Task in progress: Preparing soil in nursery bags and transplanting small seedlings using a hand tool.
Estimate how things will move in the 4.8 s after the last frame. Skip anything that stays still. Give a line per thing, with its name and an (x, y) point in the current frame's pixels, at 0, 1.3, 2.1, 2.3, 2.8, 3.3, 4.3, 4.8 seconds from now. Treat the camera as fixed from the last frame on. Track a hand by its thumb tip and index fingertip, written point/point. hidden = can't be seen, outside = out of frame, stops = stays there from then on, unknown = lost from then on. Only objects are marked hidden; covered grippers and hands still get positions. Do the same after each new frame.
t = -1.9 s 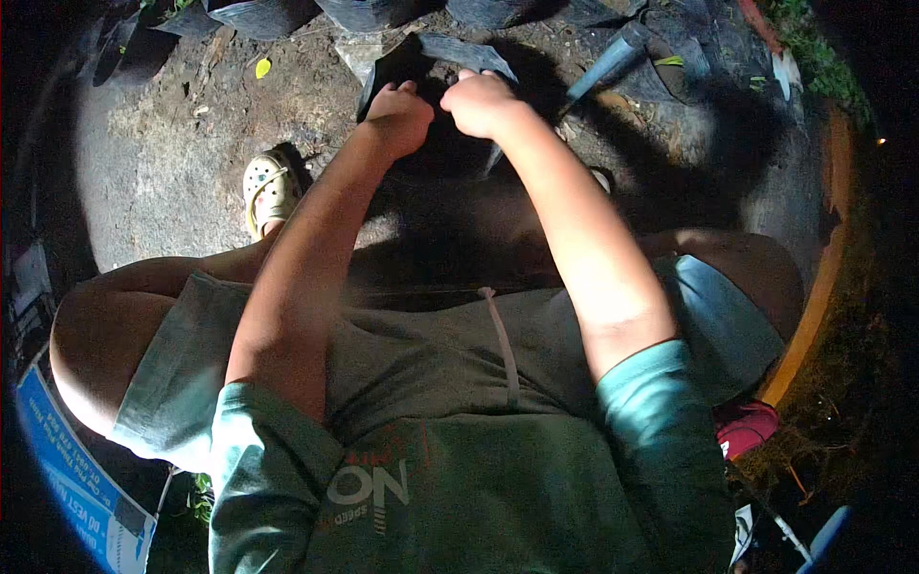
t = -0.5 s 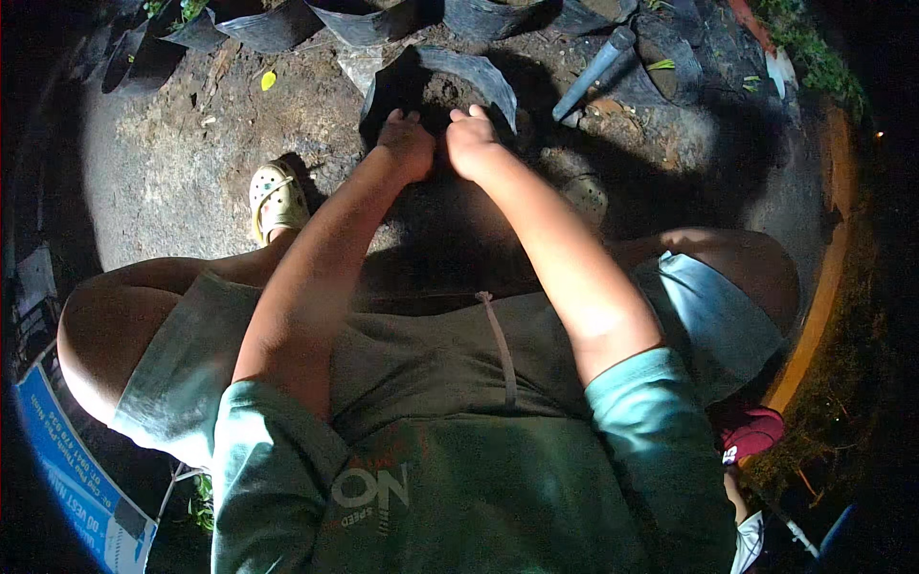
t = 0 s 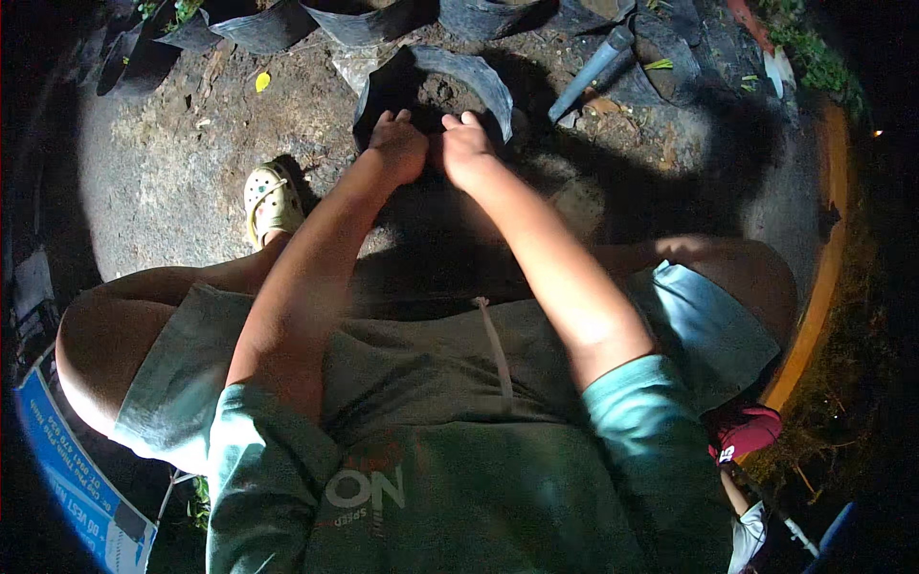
left hand: (409, 158)/(406, 150) (414, 157)/(410, 153) (414, 154)/(410, 150) (413, 156)/(408, 151) (413, 159)/(408, 151) (405, 170)/(397, 161) (411, 123)/(419, 114) (342, 39)/(360, 24)
right hand: (444, 117)/(453, 115) (454, 123)/(453, 122) (434, 131)/(438, 122) (443, 123)/(451, 119) (437, 141)/(440, 131) (468, 150)/(473, 152) (437, 101)/(443, 90) (552, 68)/(516, 52)

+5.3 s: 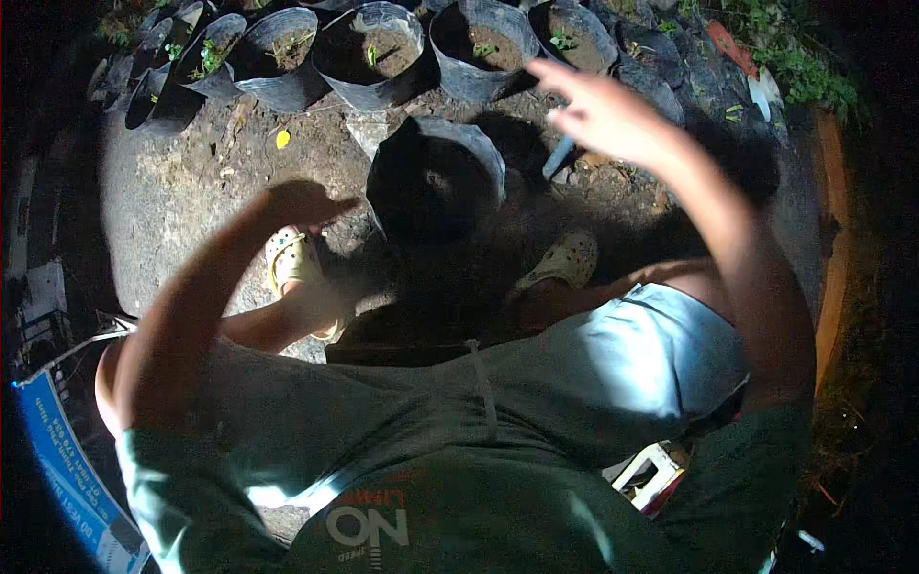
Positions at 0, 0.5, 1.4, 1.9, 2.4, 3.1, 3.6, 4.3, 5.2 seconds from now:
black plastic nursery bag with soil: (435, 181) (435, 179) (465, 142) (473, 137) stops
small green seedling: (643, 112) (643, 112) (643, 112) (643, 112) (643, 112) (643, 112) (653, 99) (669, 78) (480, 125)
left hand: (354, 208)/(313, 226) (381, 231)/(378, 227) (409, 249)/(375, 256) (378, 196)/(355, 185) (339, 107)/(335, 84) (389, 130)/(379, 117) (411, 168)/(392, 157) (421, 136)/(412, 116) (472, 134)/(470, 118)
right hand: (558, 120)/(535, 74) (511, 172)/(519, 174) (520, 128)/(523, 124) (634, 42)/(623, 25) (669, 78)/(659, 61) (649, 123)/(653, 125) (656, 122)/(658, 120) (688, 89)/(695, 93) (484, 117)/(495, 115)

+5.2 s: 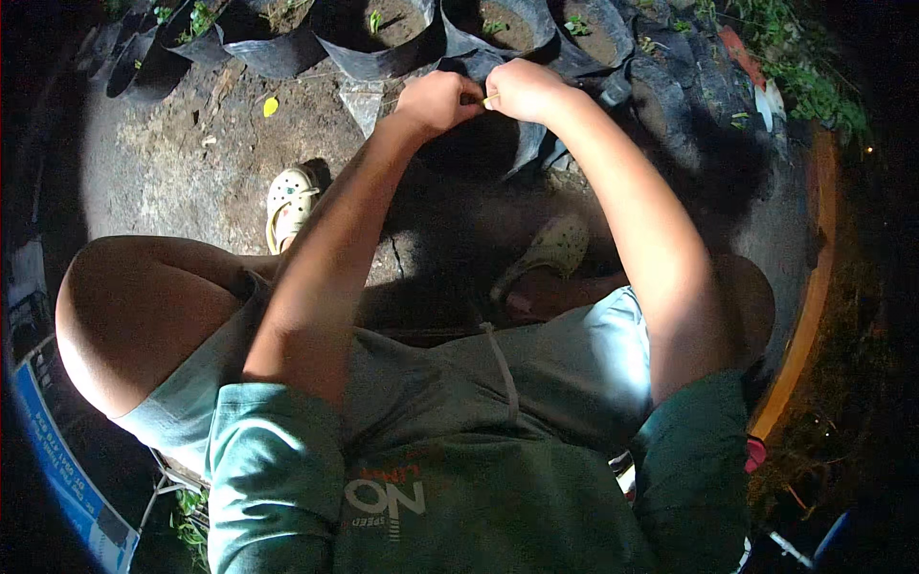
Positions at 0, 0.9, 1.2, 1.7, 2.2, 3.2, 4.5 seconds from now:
left hand: (476, 112)/(475, 95) (464, 122)/(454, 110) (468, 123)/(453, 112) (461, 125)/(457, 112) (471, 121)/(459, 111) (468, 120)/(457, 112) (461, 125)/(459, 111)
right hand: (492, 96)/(503, 95) (485, 149)/(505, 148) (458, 168)/(466, 166) (469, 155)/(475, 148) (461, 159)/(463, 157) (495, 132)/(490, 131) (493, 151)/(491, 147)

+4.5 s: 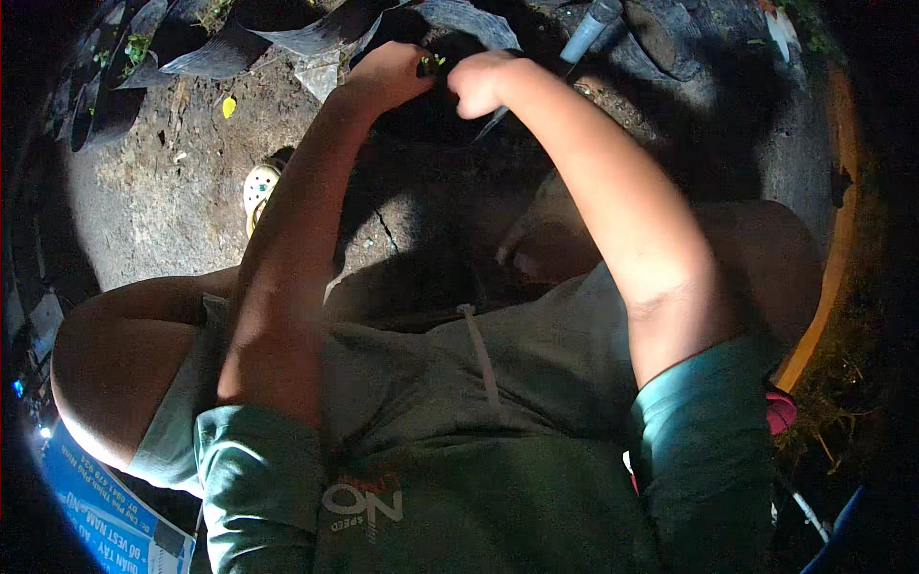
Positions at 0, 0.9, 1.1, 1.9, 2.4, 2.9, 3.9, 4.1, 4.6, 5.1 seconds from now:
left hand: (429, 80)/(425, 64) (415, 112)/(409, 84) (420, 109)/(414, 81) (437, 72)/(430, 61) (433, 74)/(428, 64) (432, 73)/(429, 61) (433, 78)/(428, 69) (431, 73)/(427, 66) (433, 76)/(426, 67) (437, 77)/(428, 66)
right hand: (471, 103)/(469, 97) (481, 100)/(474, 91) (475, 106)/(470, 96) (475, 85)/(475, 82) (478, 78)/(477, 79) (481, 87)/(478, 87) (482, 112)/(474, 109) (472, 117)/(469, 115) (465, 114)/(460, 109) (428, 89)/(414, 86)

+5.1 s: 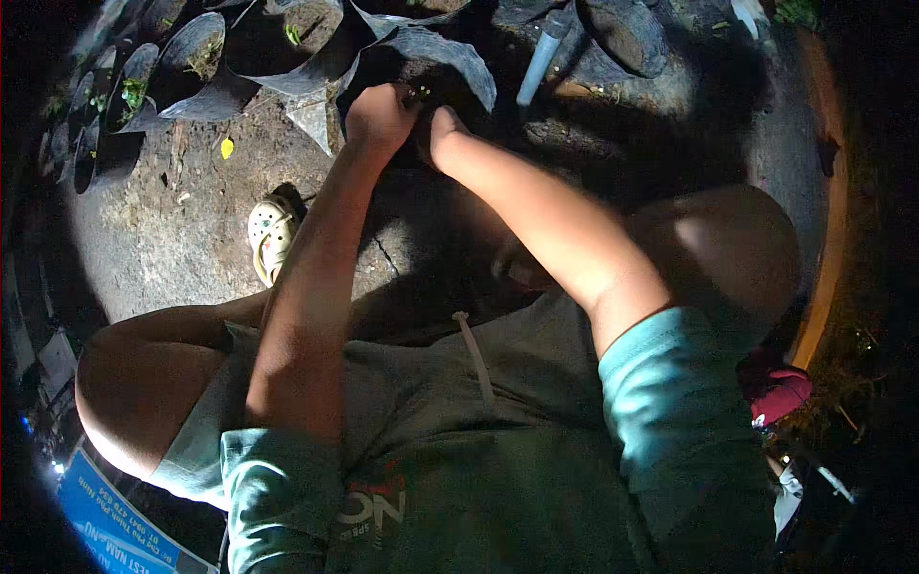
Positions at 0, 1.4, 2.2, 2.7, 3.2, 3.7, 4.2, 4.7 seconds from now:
left hand: (418, 106)/(408, 97) (411, 109)/(404, 94) (413, 108)/(406, 94) (395, 150)/(392, 108) (396, 149)/(403, 115) (393, 152)/(402, 112) (391, 134)/(381, 104) (398, 142)/(395, 108)
right hand: (412, 117)/(399, 116) (453, 98)/(446, 93) (453, 136)/(457, 141) (463, 131)/(446, 128) (465, 155)/(455, 146) (459, 153)/(459, 139) (454, 107)/(426, 87) (455, 123)/(452, 124)

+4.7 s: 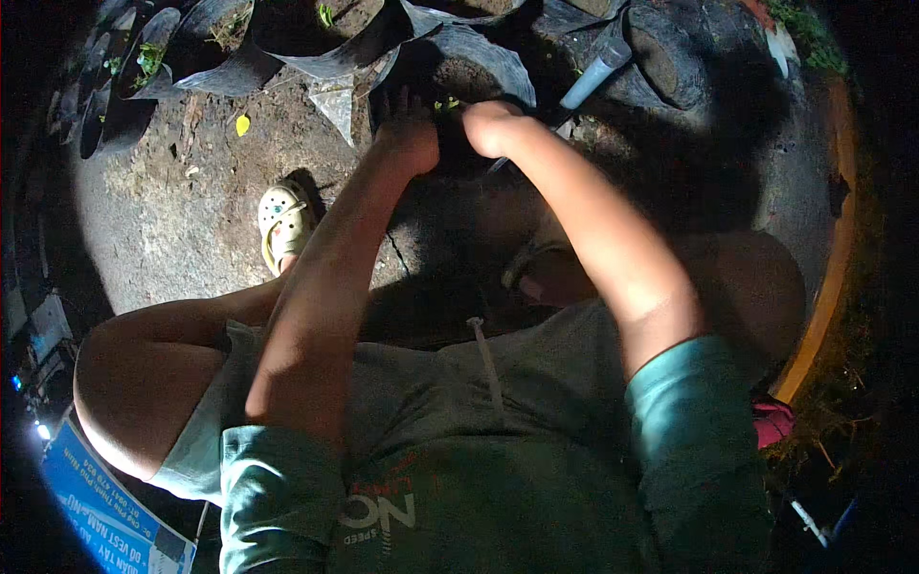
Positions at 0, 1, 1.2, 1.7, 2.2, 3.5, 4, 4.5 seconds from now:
left hand: (424, 140)/(424, 104) (422, 154)/(436, 120) (426, 154)/(437, 118) (430, 154)/(441, 123) (439, 151)/(442, 118) (435, 154)/(432, 118) (421, 128)/(423, 96) (424, 109)/(435, 85)
right hand: (484, 128)/(480, 128) (483, 154)/(489, 152) (485, 157)/(492, 152) (484, 161)/(495, 154) (483, 158)/(490, 152) (484, 161)/(485, 147) (483, 136)/(484, 129) (493, 98)/(483, 90)

